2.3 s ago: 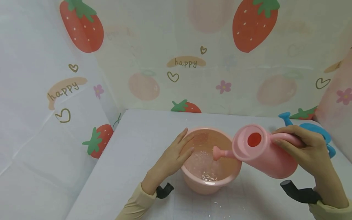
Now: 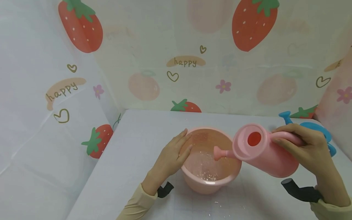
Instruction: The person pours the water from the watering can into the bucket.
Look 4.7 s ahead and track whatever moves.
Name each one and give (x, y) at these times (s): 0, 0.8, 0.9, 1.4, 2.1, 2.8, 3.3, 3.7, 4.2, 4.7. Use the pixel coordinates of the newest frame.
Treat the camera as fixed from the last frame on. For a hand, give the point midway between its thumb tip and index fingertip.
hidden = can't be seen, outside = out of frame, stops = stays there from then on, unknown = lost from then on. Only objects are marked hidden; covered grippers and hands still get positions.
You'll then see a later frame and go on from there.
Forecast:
right hand: (263, 134) (261, 134) (261, 134) (260, 135) (260, 134) (258, 135) (256, 134) (256, 134) (253, 133) (251, 134)

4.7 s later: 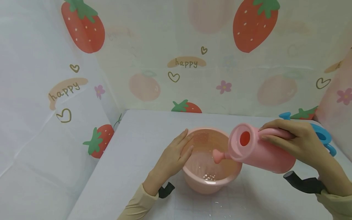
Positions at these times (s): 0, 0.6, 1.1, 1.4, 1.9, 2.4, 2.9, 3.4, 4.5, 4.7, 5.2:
pink watering can: (262, 149) (262, 147) (263, 146) (262, 146) (264, 145) (266, 144) (268, 143) (272, 141) (278, 139) (279, 139) (281, 139)
right hand: (251, 134) (252, 132) (252, 131) (252, 131) (252, 131) (255, 128) (256, 127) (261, 124) (270, 120) (272, 120) (276, 118)

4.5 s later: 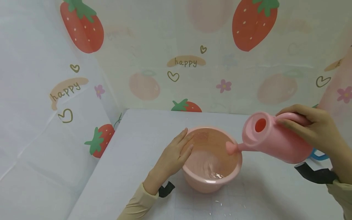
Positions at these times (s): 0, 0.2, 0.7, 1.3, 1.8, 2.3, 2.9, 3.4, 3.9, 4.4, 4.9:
pink watering can: (277, 138) (278, 138) (280, 138) (280, 139) (281, 141) (280, 143) (279, 143) (278, 146) (277, 146) (282, 141) (282, 142)
right hand: (269, 119) (271, 119) (275, 117) (280, 119) (282, 120) (283, 123) (285, 128) (286, 131) (288, 132) (294, 130) (294, 133)

